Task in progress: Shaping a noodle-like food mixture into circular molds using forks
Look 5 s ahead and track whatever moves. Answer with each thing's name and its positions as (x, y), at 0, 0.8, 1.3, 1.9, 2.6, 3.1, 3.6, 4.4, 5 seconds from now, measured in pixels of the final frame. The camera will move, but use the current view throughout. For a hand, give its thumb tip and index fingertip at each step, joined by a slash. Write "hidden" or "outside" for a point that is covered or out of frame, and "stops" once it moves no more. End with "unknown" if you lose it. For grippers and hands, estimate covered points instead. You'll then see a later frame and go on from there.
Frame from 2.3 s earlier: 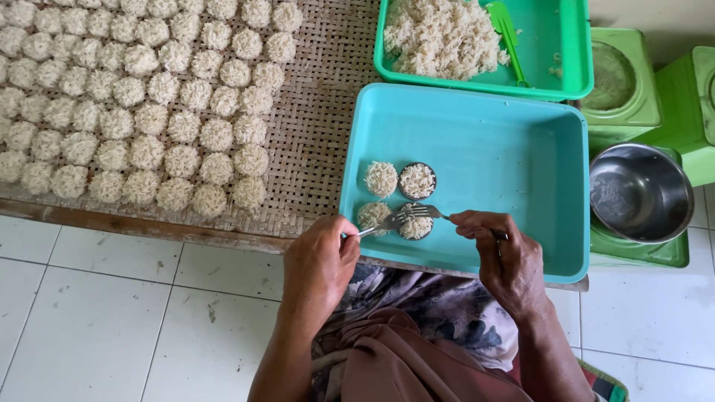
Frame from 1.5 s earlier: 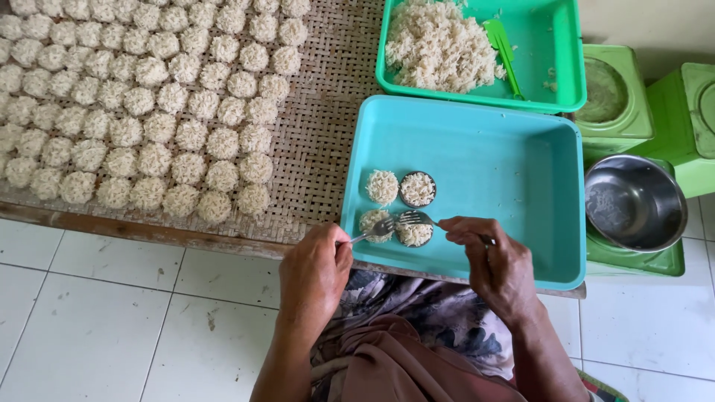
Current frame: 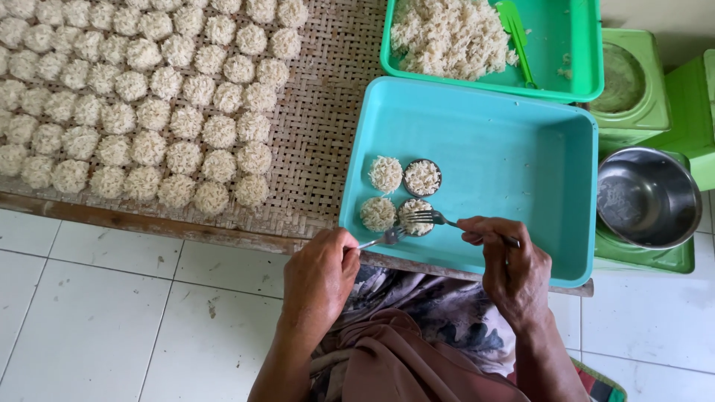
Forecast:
small silver fork: (378, 240) (383, 233) (384, 235) (384, 226) (377, 228) (377, 237) (380, 239) (365, 234) (380, 238)
large silver fork: (459, 226) (465, 230) (474, 220) (467, 225) (465, 224) (472, 229) (458, 237) (461, 237) (469, 228)
left hand: (352, 254)/(348, 249) (362, 244)/(358, 244) (360, 247)/(357, 246) (360, 237)/(357, 237) (353, 238)/(350, 240) (353, 247)/(349, 246) (356, 253)/(351, 244) (343, 250)/(334, 249) (358, 249)/(354, 248)
right hand: (486, 228)/(485, 226) (499, 224)/(486, 230) (514, 215)/(494, 221) (494, 226)/(481, 227) (487, 226)/(473, 229) (503, 230)/(486, 231) (477, 245)/(476, 243) (481, 248)/(479, 246) (500, 229)/(486, 231)

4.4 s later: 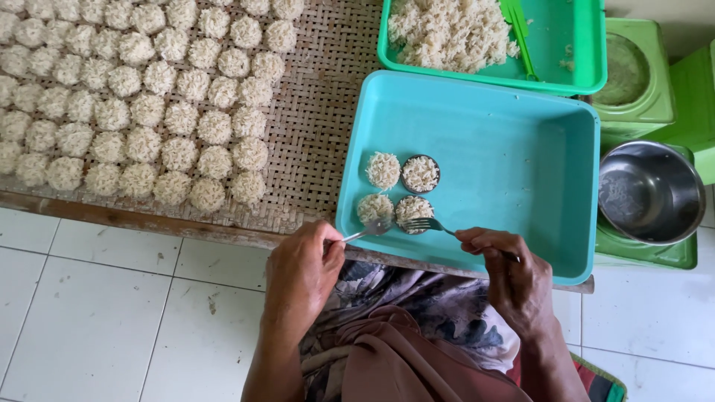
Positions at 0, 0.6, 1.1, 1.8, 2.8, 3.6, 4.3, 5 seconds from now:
small silver fork: (363, 232) (379, 236) (380, 231) (380, 234) (380, 229) (386, 231) (386, 226) (416, 112)
large silver fork: (460, 236) (469, 226) (471, 222) (467, 228) (470, 235) (483, 233) (485, 224) (589, 81)
left hand: (341, 249)/(332, 248) (356, 248)/(352, 247) (353, 241)/(352, 242) (358, 246)/(353, 245) (361, 243)/(353, 237) (366, 242)/(362, 241) (365, 236)/(361, 237) (390, 125)/(386, 123)
right hand: (481, 246)/(479, 245) (500, 227)/(486, 229) (502, 218)/(489, 223) (497, 225)/(485, 226) (498, 238)/(496, 231) (528, 221)/(511, 229) (525, 216)/(509, 226) (641, 81)/(630, 79)

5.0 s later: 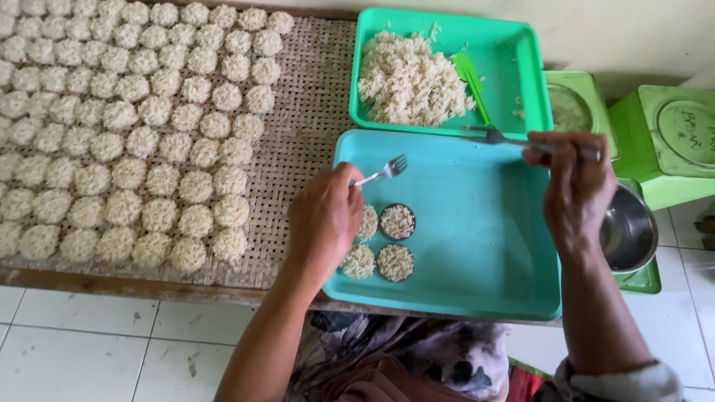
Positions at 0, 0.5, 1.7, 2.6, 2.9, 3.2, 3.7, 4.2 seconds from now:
small silver fork: (379, 174) (409, 101) (359, 239) (373, 230) (364, 235) (361, 242) stops
large silver fork: (523, 143) (487, 84) (447, 217) (456, 221) (459, 220) (458, 213) (464, 219) (452, 207)
left hand: (356, 187)/(352, 186) (397, 111)/(398, 107) (338, 251)/(339, 247) (350, 243)/(354, 238) (340, 251)/(342, 244) (340, 257)/(342, 252) stops
right hand: (564, 143)/(555, 142) (502, 80)/(490, 82) (472, 208)/(460, 213) (484, 219)/(469, 225) (497, 214)/(481, 220) (492, 203)/(478, 211) (496, 210)/(483, 216) (483, 198)/(466, 207)

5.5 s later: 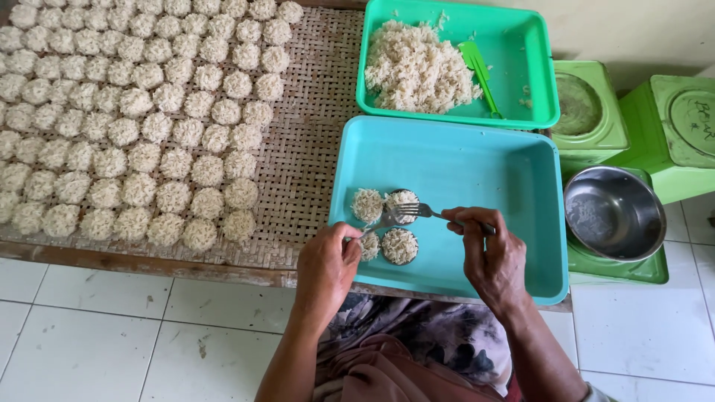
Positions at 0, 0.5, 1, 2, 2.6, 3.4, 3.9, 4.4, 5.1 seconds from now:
small silver fork: (372, 227) (347, 227) (354, 232) (366, 232) (372, 228) (374, 215) (377, 213) (366, 228) (371, 233)
large silver fork: (444, 217) (440, 183) (433, 197) (439, 207) (438, 213) (454, 196) (461, 200) (452, 211) (444, 222)
left hand: (354, 243)/(358, 237) (324, 248)/(327, 242) (335, 255)/(331, 245) (345, 248)/(346, 242) (348, 243)/(352, 240) (353, 230)/(354, 226) (355, 226)/(356, 222) (343, 244)/(346, 239) (349, 246)/(351, 243)
right hand: (471, 217)/(458, 220) (462, 178)/(452, 180) (447, 188)/(447, 186) (460, 203)/(450, 205) (457, 215)/(446, 216) (480, 194)/(467, 199) (486, 199)/(473, 203) (479, 212)/(468, 215) (466, 224)/(456, 224)

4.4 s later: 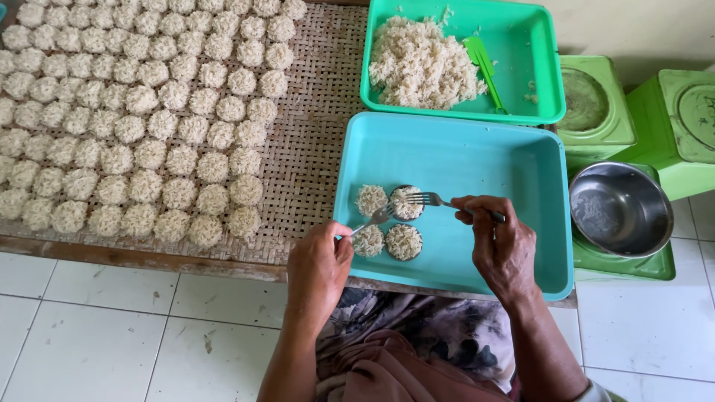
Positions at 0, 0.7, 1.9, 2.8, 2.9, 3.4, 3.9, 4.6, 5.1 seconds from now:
small silver fork: (368, 223) (372, 228) (372, 214) (379, 202) (377, 203) (384, 203) (436, 96) (434, 84) (392, 209)
large silver fork: (454, 205) (446, 217) (450, 200) (467, 209) (468, 199) (450, 196) (528, 74) (504, 64) (501, 178)
left hand: (344, 239)/(347, 234) (351, 241)/(352, 239) (352, 228)/(354, 226) (358, 219)/(359, 213) (357, 218)/(358, 214) (362, 222)/(362, 217) (419, 107)/(419, 108) (419, 94)/(419, 97) (367, 227)/(362, 225)
right hand: (481, 206)/(469, 209) (467, 218)/(457, 219) (476, 200)/(464, 202) (500, 208)/(481, 216) (498, 202)/(478, 211) (472, 197)/(461, 195) (555, 67)/(541, 69) (532, 53)/(518, 56) (551, 175)/(548, 175)

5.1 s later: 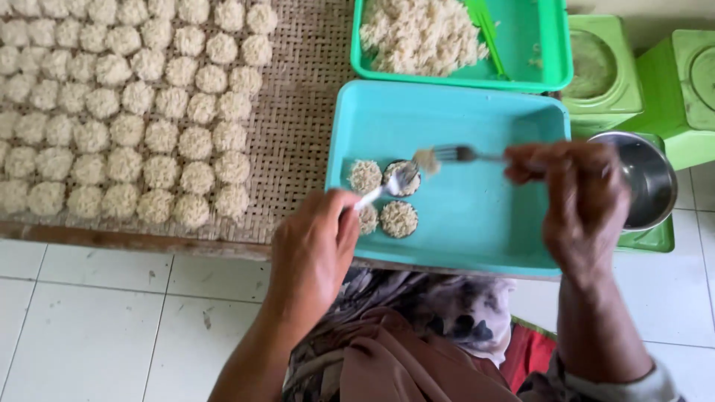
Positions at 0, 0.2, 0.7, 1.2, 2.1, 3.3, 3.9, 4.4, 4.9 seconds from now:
small silver fork: (380, 191) (364, 242) (353, 243) (365, 244) (354, 251) (361, 249) (360, 255) (355, 256) (356, 250)
large silver fork: (500, 159) (457, 218) (435, 230) (463, 229) (449, 215) (457, 230) (455, 234) (428, 220) (428, 230)
left hand: (353, 211)/(348, 208) (343, 263)/(341, 256) (330, 264)/(326, 253) (342, 269)/(339, 260) (332, 276)/(329, 267) (340, 272)/(337, 262) (339, 279)/(334, 267) (332, 282)/(329, 272) (331, 278)/(328, 267)
right hand: (557, 157)/(554, 156) (483, 216)/(483, 210) (451, 248)/(449, 245) (494, 237)/(491, 230) (480, 218)/(478, 213) (490, 232)/(487, 229) (481, 237)/(480, 232) (451, 222)/(448, 217) (453, 235)/(451, 231)

